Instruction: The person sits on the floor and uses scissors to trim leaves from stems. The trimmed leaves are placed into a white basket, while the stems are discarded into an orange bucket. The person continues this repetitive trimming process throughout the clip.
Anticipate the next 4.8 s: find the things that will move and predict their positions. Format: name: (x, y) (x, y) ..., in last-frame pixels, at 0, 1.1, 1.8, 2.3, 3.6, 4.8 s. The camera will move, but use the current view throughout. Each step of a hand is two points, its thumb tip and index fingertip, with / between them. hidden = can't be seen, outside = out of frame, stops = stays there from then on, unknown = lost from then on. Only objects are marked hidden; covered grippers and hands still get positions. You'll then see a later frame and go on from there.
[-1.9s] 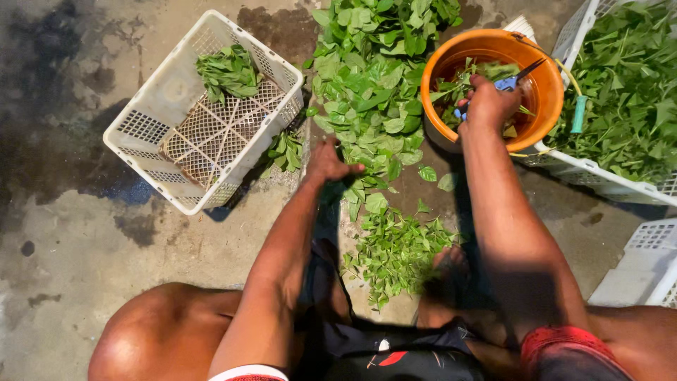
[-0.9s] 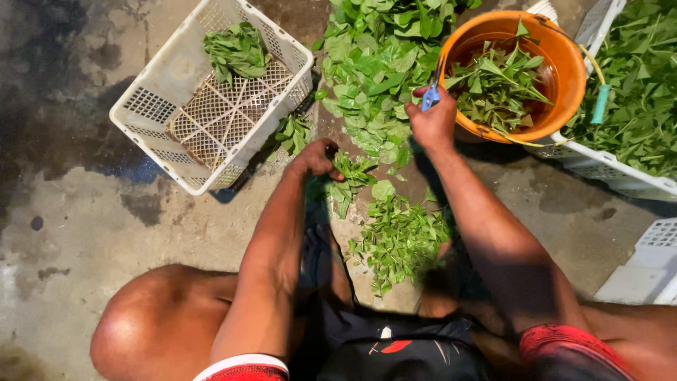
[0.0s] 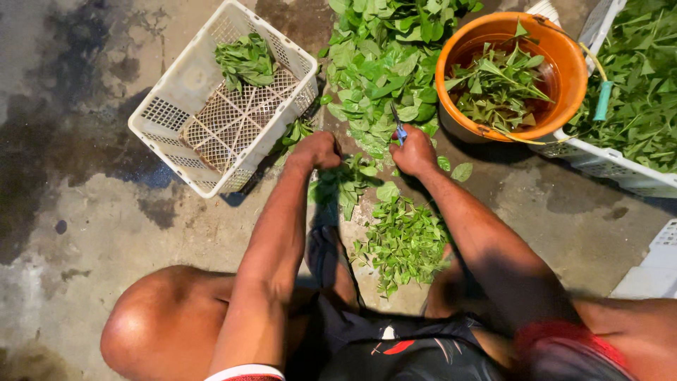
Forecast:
blue-handled scissors: (400, 131) (390, 146) (391, 143) (388, 124) (358, 129) (394, 105)
leafy green sprig: hidden (340, 159) (362, 150) (353, 124) (336, 101) (361, 106)
left hand: (333, 161)/(334, 157) (325, 163)/(322, 158) (339, 142)/(338, 143) (335, 124)/(332, 124) (327, 105)/(325, 102) (335, 107)/(338, 113)
right hand: (391, 146)/(397, 138) (385, 162)/(389, 152) (378, 160)/(376, 145) (367, 134)/(367, 124) (349, 152)/(341, 131) (393, 121)/(393, 89)

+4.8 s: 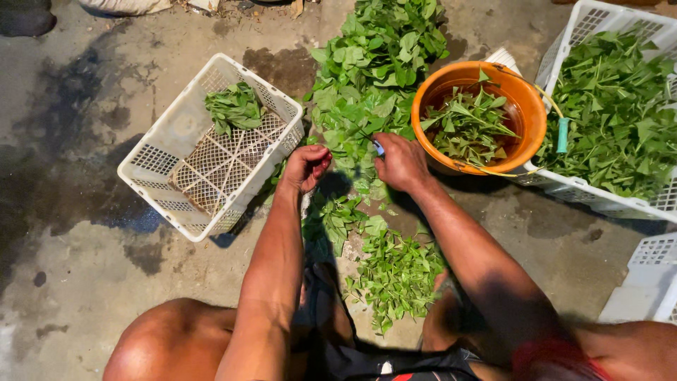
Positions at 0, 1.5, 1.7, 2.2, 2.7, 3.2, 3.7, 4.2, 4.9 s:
blue-handled scissors: (378, 147) (368, 156) (374, 155) (373, 156) (370, 159) (391, 143) (389, 169) (499, 103) (404, 144)
leafy green sprig: (347, 148) (350, 148) (352, 147) (353, 149) (355, 154) (363, 161) (372, 189) (466, 111) hidden
left hand: (324, 150)/(326, 155) (333, 148)/(337, 151) (331, 143)/(333, 152) (335, 149)/(336, 154) (341, 154)/(340, 157) (346, 158)/(347, 161) (324, 191)/(323, 188) (331, 199)/(336, 193) (344, 156)/(340, 151)
right hand: (377, 161)/(375, 134) (364, 173)/(366, 167) (372, 174)/(378, 159) (369, 171)/(370, 151) (371, 174)/(373, 155) (373, 153)/(373, 152) (378, 186)/(378, 186) (469, 110)/(490, 101) (393, 160)/(399, 147)

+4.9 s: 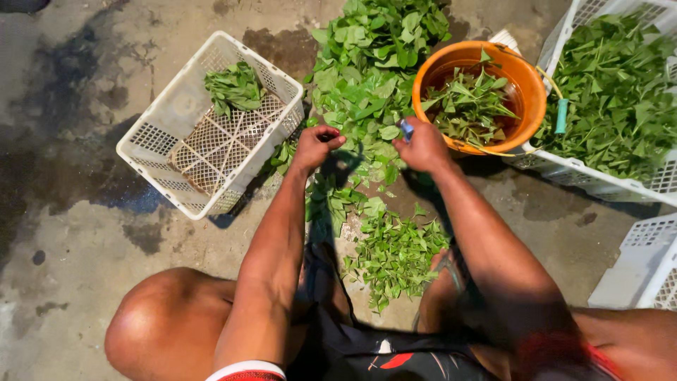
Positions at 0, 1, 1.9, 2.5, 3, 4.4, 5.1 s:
blue-handled scissors: (406, 128) (392, 142) (397, 126) (394, 128) (397, 125) stops
leafy green sprig: (360, 135) (368, 136) (372, 129) (373, 130) (372, 133) (375, 150) (383, 142)
left hand: (344, 139)/(341, 135) (354, 131)/(352, 125) (359, 137)/(359, 105) (361, 120)/(369, 121) (376, 144)/(369, 103) (357, 137)/(368, 141) (363, 186)/(367, 174)
right hand: (394, 143)/(401, 131) (387, 161)/(392, 143) (381, 132)/(383, 131) (379, 134)/(381, 132) (376, 135)/(378, 133) (386, 136)/(387, 140) (390, 135)/(402, 136)

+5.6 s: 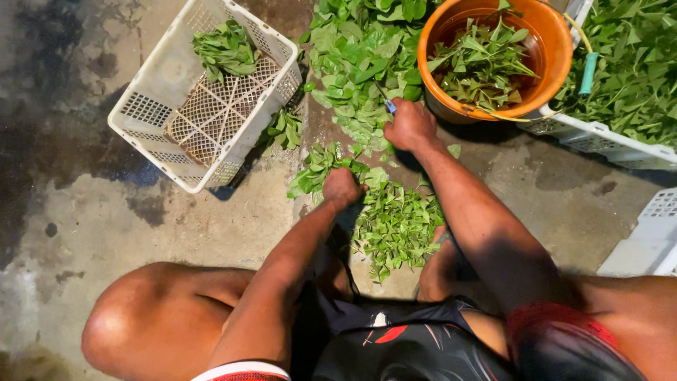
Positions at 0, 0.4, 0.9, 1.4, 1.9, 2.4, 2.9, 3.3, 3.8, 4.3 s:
blue-handled scissors: (389, 106) (387, 106) (376, 103) (363, 97) (368, 93) (368, 97) (385, 102) (396, 89) (397, 101) (390, 106)
leafy green sprig: hidden (363, 165) (337, 99) (336, 94) (341, 97) (341, 97) (357, 112) hidden hidden hidden
left hand: (366, 190)/(351, 186) (362, 171)/(364, 174) (325, 102)/(324, 87) (321, 96)/(322, 86) (325, 102)/(329, 93) (328, 102)/(332, 92) (323, 99)/(318, 75) (329, 116)/(324, 95) (325, 166)/(330, 156) (318, 170)/(318, 169)
right hand: (388, 125)/(394, 112) (386, 126)/(391, 116) (367, 121)/(366, 111) (358, 120)/(361, 102) (371, 109)/(374, 95) (373, 114)/(375, 90) (379, 120)/(386, 107) (384, 106)/(390, 99) (389, 117)/(395, 110) (384, 123)/(390, 115)

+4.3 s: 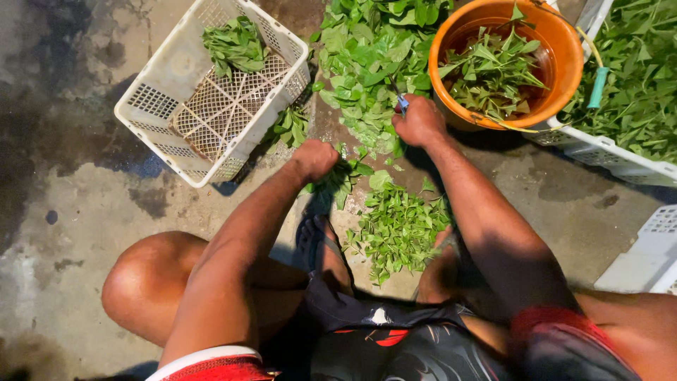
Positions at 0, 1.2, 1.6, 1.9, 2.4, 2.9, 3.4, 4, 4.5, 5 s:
blue-handled scissors: (402, 102) (375, 105) (384, 102) (379, 105) (404, 99) (400, 109) (399, 112) (395, 115) (392, 105) (381, 99)
leafy green sprig: (343, 165) (350, 97) (350, 96) (351, 101) (389, 176) hidden hidden hidden hidden hidden
leafy green sprig: hidden hidden hidden hidden hidden hidden hidden (338, 151) (340, 89) (350, 80)
left hand: (326, 163)/(326, 163) (330, 95)/(333, 94) (327, 90)/(331, 92) (331, 97)/(334, 101) (361, 153)/(367, 154) (325, 157)/(322, 155) (318, 151)/(320, 150) (323, 155)/(321, 158) (315, 95)/(317, 93) (325, 88)/(329, 83)
right hand: (395, 119)/(401, 111) (371, 123)/(375, 107) (381, 121)/(384, 96) (377, 121)/(378, 95) (399, 117)/(406, 106) (398, 127)/(405, 117) (397, 130)/(403, 119) (394, 134)/(400, 121) (383, 124)/(384, 106) (375, 117)/(377, 93)

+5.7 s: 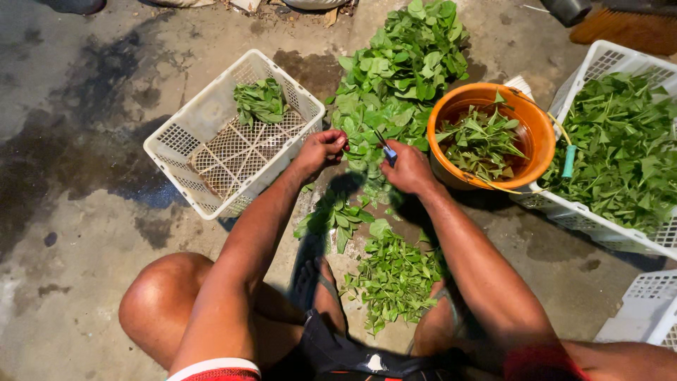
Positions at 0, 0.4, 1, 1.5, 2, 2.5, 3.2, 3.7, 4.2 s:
blue-handled scissors: (388, 152) (386, 150) (412, 143) (388, 179) (394, 167) (393, 163) (396, 161) (388, 165) (387, 163)
leafy green sprig: (361, 145) (366, 150) (386, 199) hidden hidden hidden hidden hidden hidden
leafy green sprig: hidden hidden hidden (362, 199) (375, 178) (372, 176) (372, 173) stops
left hand: (343, 141)/(348, 141) (350, 147)/(355, 147) (368, 199)/(369, 205) (353, 205)/(358, 198) (365, 182)/(368, 177) (364, 177)/(368, 168) (365, 176)/(369, 166) (369, 180)/(372, 163) (365, 179)/(364, 173)
right hand: (381, 166)/(384, 148) (379, 163)/(382, 143) (399, 156)/(404, 147) (385, 191)/(387, 183) (383, 172)/(381, 174) (378, 172)/(379, 173) (378, 166)/(379, 168) (375, 173)/(378, 172) (374, 171)/(378, 171)

